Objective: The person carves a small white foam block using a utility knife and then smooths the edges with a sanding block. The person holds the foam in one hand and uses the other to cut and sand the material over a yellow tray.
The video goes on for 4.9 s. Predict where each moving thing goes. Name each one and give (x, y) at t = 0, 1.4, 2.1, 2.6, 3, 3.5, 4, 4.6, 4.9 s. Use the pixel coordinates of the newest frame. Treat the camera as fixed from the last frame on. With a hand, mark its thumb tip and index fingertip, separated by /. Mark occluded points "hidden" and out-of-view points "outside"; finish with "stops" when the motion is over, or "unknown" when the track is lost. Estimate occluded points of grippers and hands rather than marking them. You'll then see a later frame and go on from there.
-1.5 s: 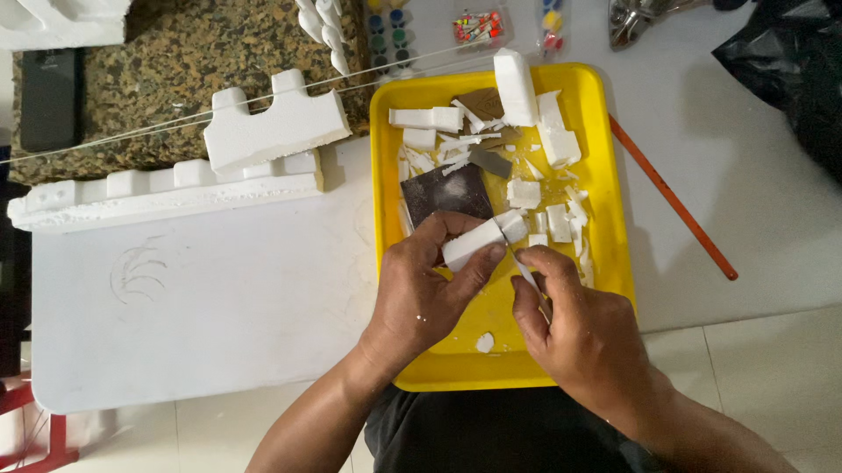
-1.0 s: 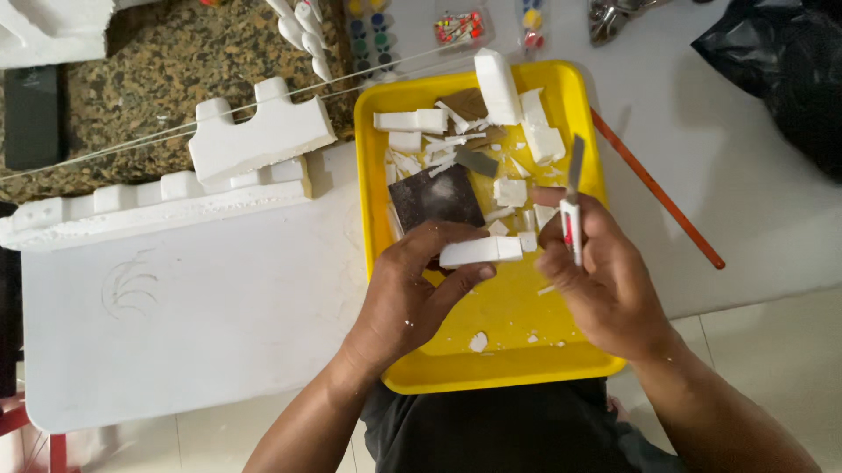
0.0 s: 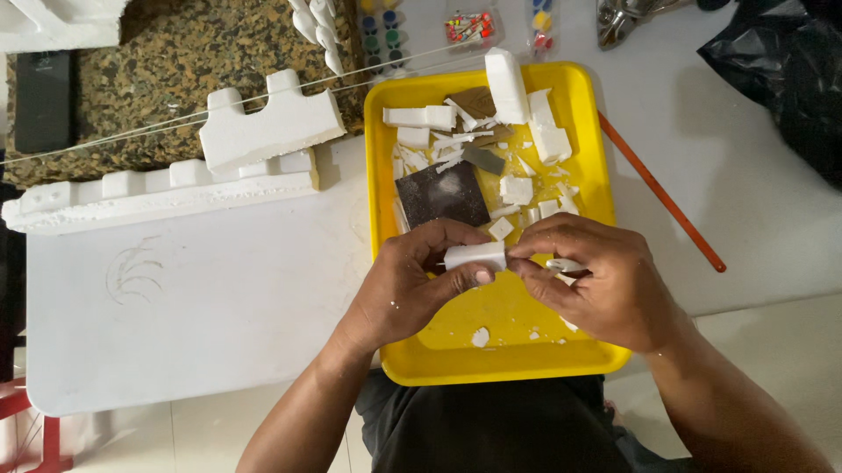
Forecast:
small white foam block: (475, 258) (457, 237) (458, 252) (462, 253) (462, 253) (458, 257) stops
utility knife: (563, 265) (579, 256) (535, 247) (536, 251) (524, 249) (520, 251) (516, 262) (513, 264) (508, 267)
left hand: (487, 272)/(483, 245) (450, 245)/(457, 216) (457, 268)/(479, 244) (459, 269)/(479, 247) (453, 268)/(479, 238) (440, 258)/(475, 239) (439, 263)/(467, 250) stops
right hand: (515, 265)/(517, 250) (549, 262)/(554, 257) (560, 250)/(530, 239) (557, 253)/(529, 239) (549, 255)/(518, 245) (552, 256)/(513, 246) (542, 268)/(506, 256) (544, 270)/(501, 258) (538, 277)/(495, 261)

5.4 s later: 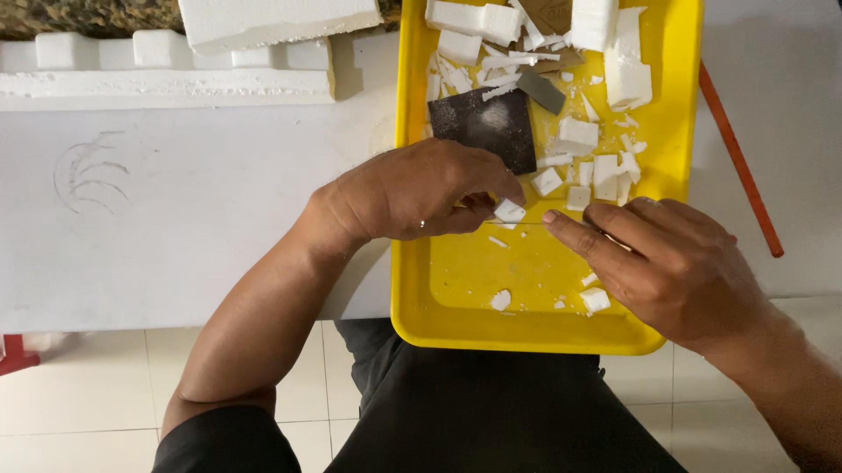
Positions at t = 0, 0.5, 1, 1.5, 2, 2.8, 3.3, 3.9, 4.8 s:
left hand: (481, 211)/(524, 202) (487, 214)/(520, 208) (485, 213)/(519, 209) (489, 216)/(519, 212) (486, 215)/(522, 212) (484, 220)/(523, 217) (482, 225)/(524, 218) (487, 226)/(533, 218) (486, 229)/(531, 219)
right hand: (597, 233)/(550, 213) (599, 236)/(561, 220) (606, 237)/(561, 219) (603, 240)/(556, 220) (571, 233)/(537, 218) (565, 235)/(540, 223) (566, 235)/(539, 224) (565, 235)/(541, 222) (576, 234)/(546, 218)

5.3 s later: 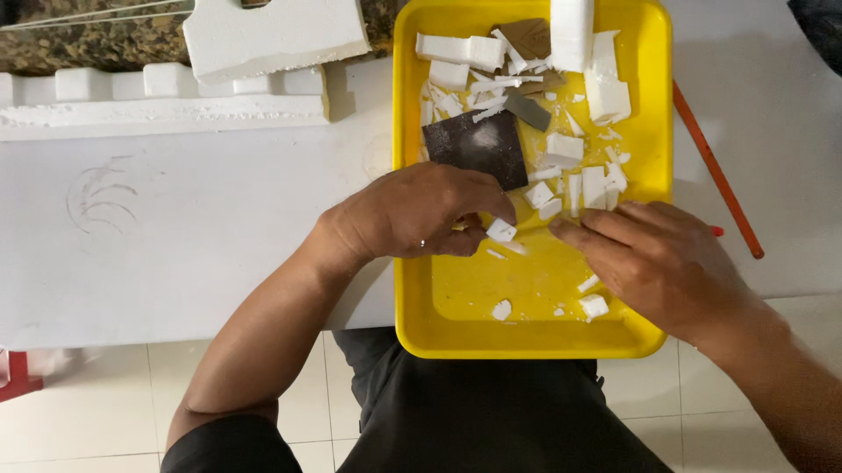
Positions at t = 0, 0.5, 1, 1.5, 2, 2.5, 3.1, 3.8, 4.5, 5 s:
small white foam block: (500, 231) (505, 237) (511, 237) stops
utility knife: (574, 231) (576, 243) (581, 244) (579, 239) (580, 239) (580, 239) (580, 239) (558, 241) (548, 240) (545, 240)
left hand: (471, 238)/(510, 225) (482, 241)/(526, 232) (494, 238)/(524, 226) (498, 233)/(532, 226) (510, 229)/(535, 222) (515, 229)/(534, 222) (519, 230)/(533, 225) stops
right hand: (583, 243)/(553, 223) (603, 249)/(569, 238) (602, 248)/(570, 239) (603, 242)/(573, 231) (599, 246)/(571, 232) (603, 246)/(571, 232) (599, 243)/(570, 233) (576, 243)/(549, 232) (561, 245)/(535, 236) (561, 245)/(534, 237)

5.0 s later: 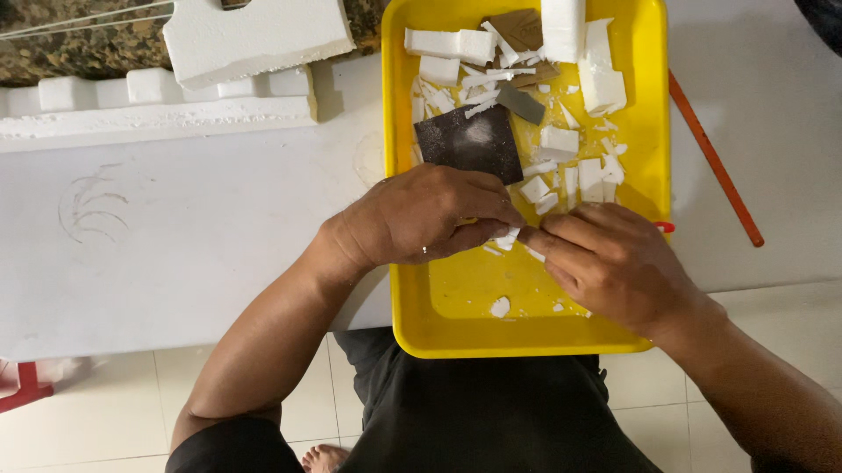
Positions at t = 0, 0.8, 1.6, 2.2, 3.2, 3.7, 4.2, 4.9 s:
small white foam block: (507, 238) (507, 237) (523, 235) (531, 228) (504, 229) (510, 227) stops
utility knife: (537, 236) (544, 235) (577, 224) (580, 215) (558, 226) (599, 235) (600, 256) (575, 232)
yellow plastic tray: (526, 173) (526, 173) (544, 168) stops
left hand: (508, 227)/(526, 227) (508, 230)/(525, 227) (517, 227)/(536, 222) (523, 227)/(544, 212) (501, 245)/(520, 216) (493, 241)/(533, 203) (501, 237)/(531, 217) (495, 233)/(529, 223)
right hand: (554, 241)/(525, 234) (562, 239)/(536, 232) (599, 228)/(567, 220) (595, 217)/(568, 209) (577, 233)/(545, 220) (628, 238)/(590, 231) (626, 255)/(591, 250) (598, 235)/(569, 226)

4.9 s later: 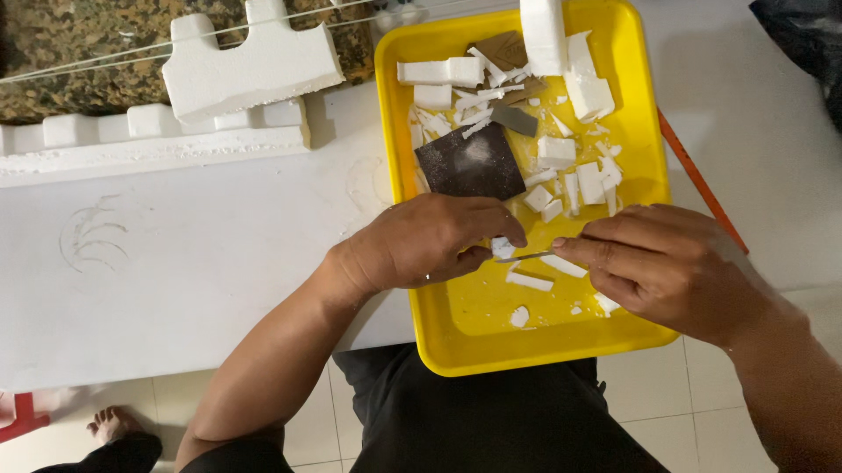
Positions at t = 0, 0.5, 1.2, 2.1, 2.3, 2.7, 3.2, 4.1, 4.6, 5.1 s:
utility knife: (564, 251) (562, 252) (553, 259) (539, 256) (556, 253) (540, 255) stops
right hand: (587, 253)/(558, 246) (586, 256)/(558, 244) (581, 259)/(550, 251) (558, 263)/(533, 249) (576, 259)/(548, 247) (555, 262)/(534, 250) (552, 260)/(532, 250) (548, 259)/(521, 248) (551, 255)/(524, 249) (554, 257)/(530, 245)

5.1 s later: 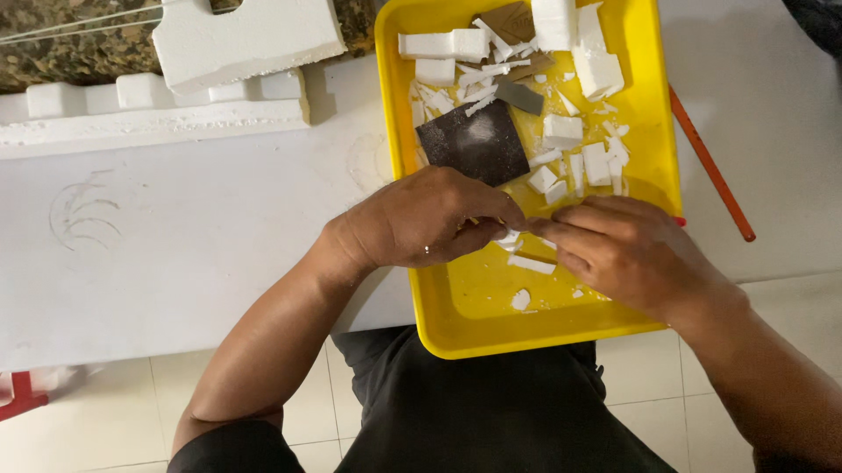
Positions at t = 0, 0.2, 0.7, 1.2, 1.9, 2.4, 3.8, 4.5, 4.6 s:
small white foam block: (508, 238) (508, 237) (509, 235) (513, 225) (548, 196) (545, 198) (552, 233) (552, 225) (555, 219)
utility knife: (543, 231) (543, 231) (574, 219) (627, 225) (651, 234) (656, 225) (579, 192) (586, 198) (589, 200)
left hand: (501, 226)/(522, 225) (499, 227)/(525, 226) (500, 227)/(521, 226) (507, 223)/(530, 222) (498, 201)/(520, 168) (521, 219)/(530, 173) (543, 235)/(551, 206) (543, 227)/(567, 197) (548, 232)/(566, 195)
right hand: (560, 238)/(535, 226) (558, 235)/(535, 228) (588, 230)/(562, 215) (651, 243)/(621, 218) (556, 228)/(577, 188) (553, 229)/(568, 182) (525, 212)/(528, 200) (536, 224)/(542, 224) (531, 232)/(539, 232)

